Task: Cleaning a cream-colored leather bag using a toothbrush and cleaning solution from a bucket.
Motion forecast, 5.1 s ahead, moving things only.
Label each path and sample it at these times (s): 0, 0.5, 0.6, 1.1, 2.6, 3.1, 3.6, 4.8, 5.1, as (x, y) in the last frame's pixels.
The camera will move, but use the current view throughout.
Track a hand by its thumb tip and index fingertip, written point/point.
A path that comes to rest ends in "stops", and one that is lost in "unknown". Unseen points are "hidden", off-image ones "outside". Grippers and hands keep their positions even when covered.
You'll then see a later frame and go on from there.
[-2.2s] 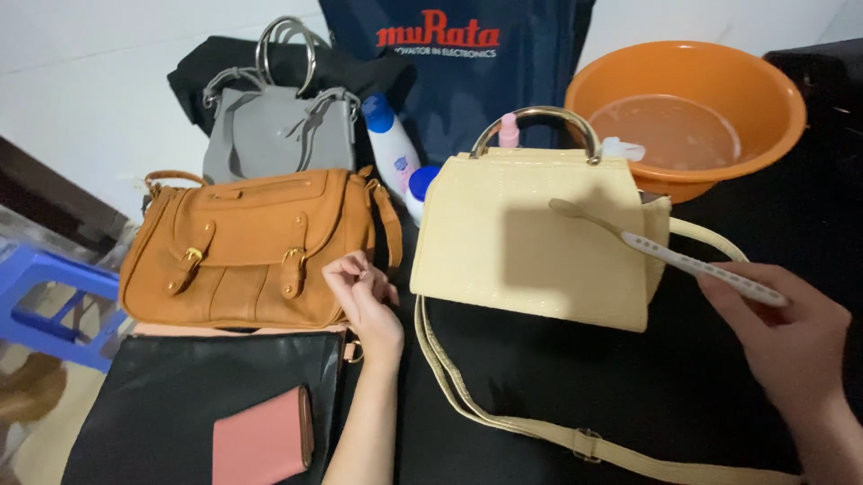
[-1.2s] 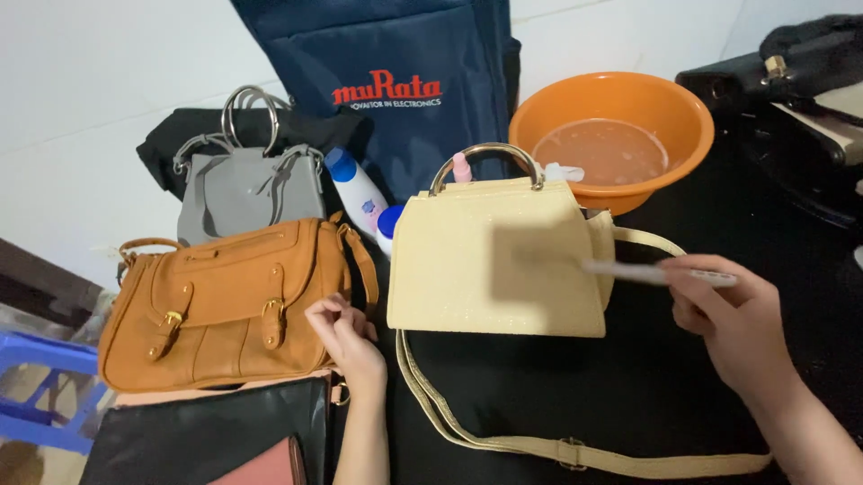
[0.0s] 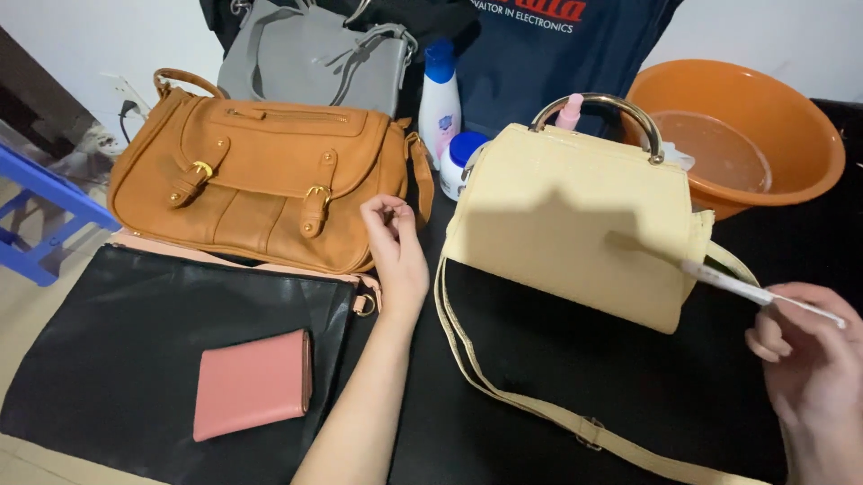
white and beige toothbrush: (724, 282) (734, 273) (733, 271) (718, 279) (723, 266) (725, 262) (720, 265) (720, 260) (713, 259)
right hand: (783, 304)/(773, 289) (799, 300)/(781, 290) (795, 301)/(779, 296) (793, 301)/(785, 303) (803, 283)/(774, 280) (807, 286)/(767, 290) (804, 284)/(766, 280) (789, 285)/(763, 282) (791, 276)/(766, 266)

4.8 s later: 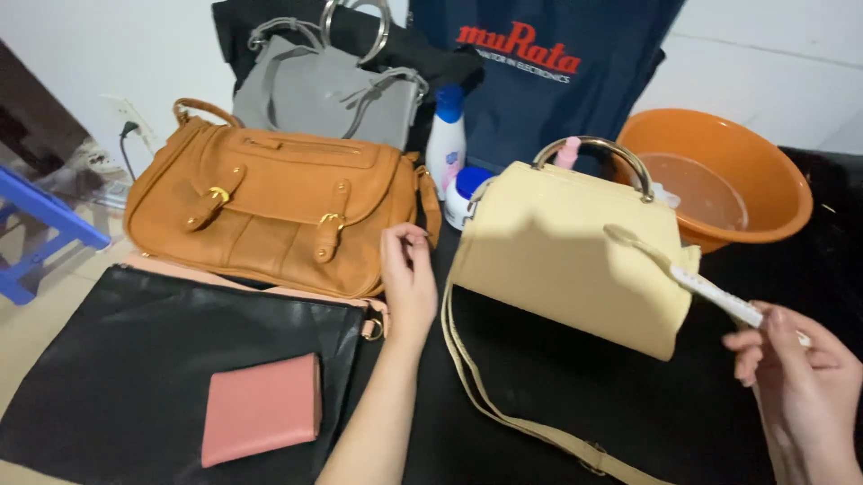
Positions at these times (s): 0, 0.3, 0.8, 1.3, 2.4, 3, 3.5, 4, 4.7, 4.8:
white and beige toothbrush: (705, 290) (698, 289) (678, 283) (734, 276) (735, 285) (727, 280) (729, 280) (729, 281) (742, 283) (742, 283)
right hand: (768, 314)/(745, 311) (769, 305)/(746, 296) (755, 294)/(744, 279) (807, 300)/(793, 282) (801, 314)/(813, 296) (789, 320)/(803, 300) (794, 320)/(806, 302) (779, 323)/(794, 303) (789, 317)/(795, 307) (787, 316)/(794, 307)

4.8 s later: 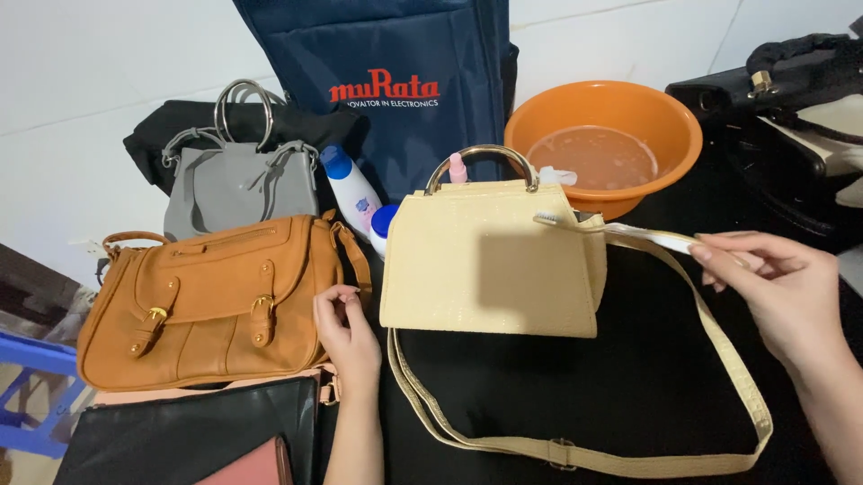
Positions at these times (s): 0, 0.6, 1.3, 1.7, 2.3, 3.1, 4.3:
white and beige toothbrush: (647, 236) (624, 256) (626, 272) (629, 276) (642, 254) (607, 309) (632, 256)
right hand: (695, 255)/(699, 244) (671, 284)/(669, 257) (670, 294)/(658, 266) (667, 291)/(656, 267) (676, 273)/(664, 255) (647, 309)/(625, 296) (668, 274)/(654, 257)

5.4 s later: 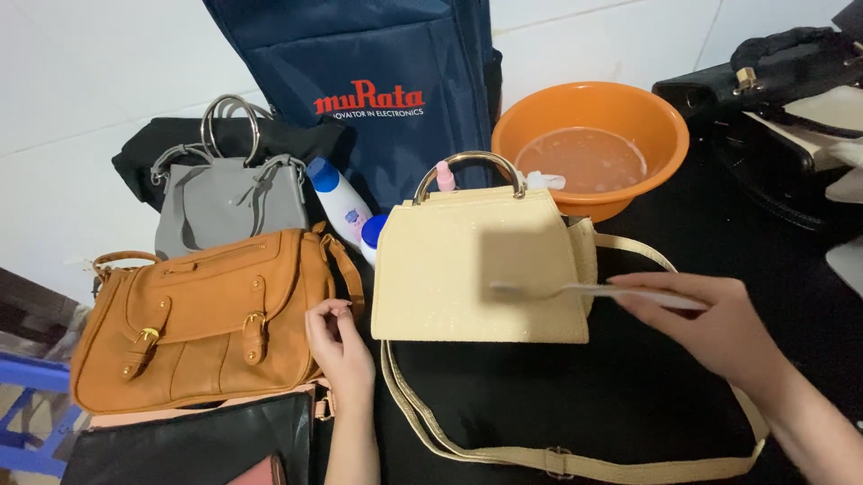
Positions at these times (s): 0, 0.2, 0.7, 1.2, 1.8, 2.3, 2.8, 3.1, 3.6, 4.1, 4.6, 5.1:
white and beige toothbrush: (599, 290) (620, 258) (624, 255) (597, 282) (601, 279) (583, 311) (584, 321) (616, 261) (613, 275) (619, 250) (629, 245) (639, 266)
right hand: (628, 306)/(615, 284) (647, 283)/(641, 260) (647, 276)/(639, 262) (627, 296)/(616, 280) (631, 290)/(619, 279) (617, 311)/(602, 308) (617, 313)/(604, 320) (651, 265)/(641, 275) (646, 274)/(651, 292) (662, 258)/(659, 272) (669, 252)/(678, 272) (674, 265)/(689, 284)

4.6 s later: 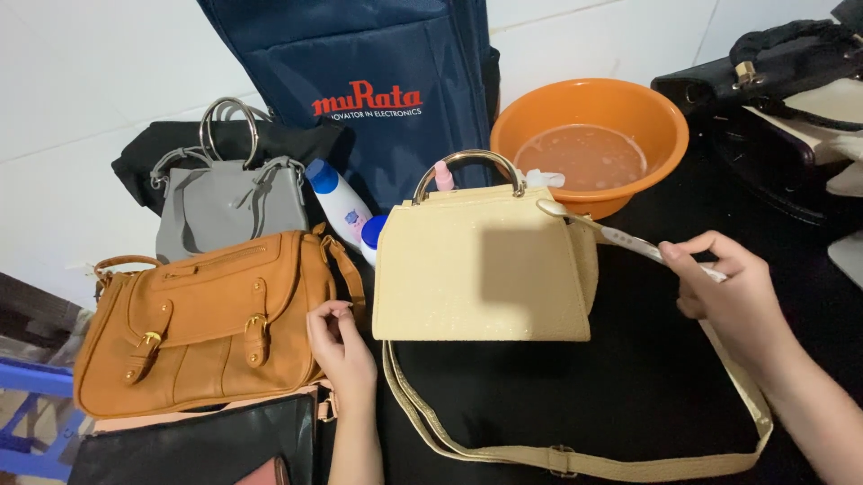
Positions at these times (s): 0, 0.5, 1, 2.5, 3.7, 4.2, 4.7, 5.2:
white and beige toothbrush: (630, 242) (640, 263) (626, 294) (631, 247) (622, 241) (625, 245) (628, 251) (636, 259)
right hand: (669, 248)/(679, 269) (675, 261)/(690, 280) (659, 287)/(669, 303) (672, 249)/(675, 267) (661, 246)/(665, 272) (660, 247)/(677, 276) (664, 249)/(685, 276) (670, 255)/(695, 280)

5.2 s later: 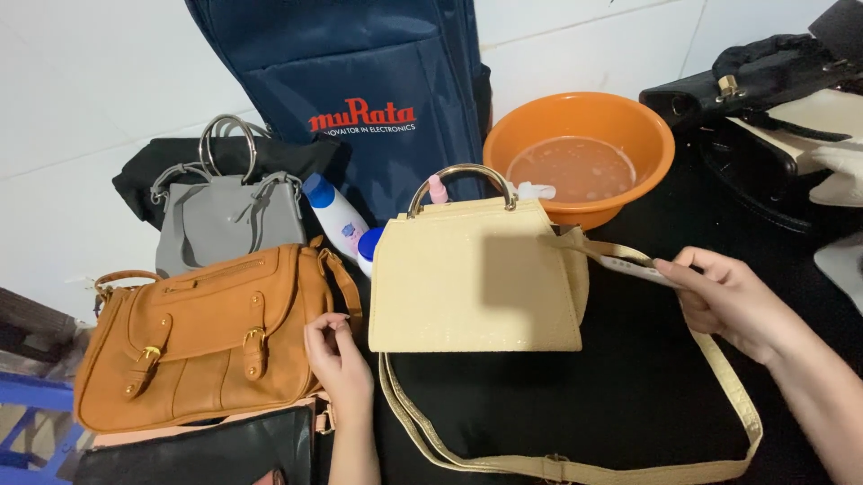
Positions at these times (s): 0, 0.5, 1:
white and beige toothbrush: (627, 267) (628, 286) (618, 309)
right hand: (660, 263)/(685, 287) (663, 276)/(697, 300) (650, 297)/(671, 316)

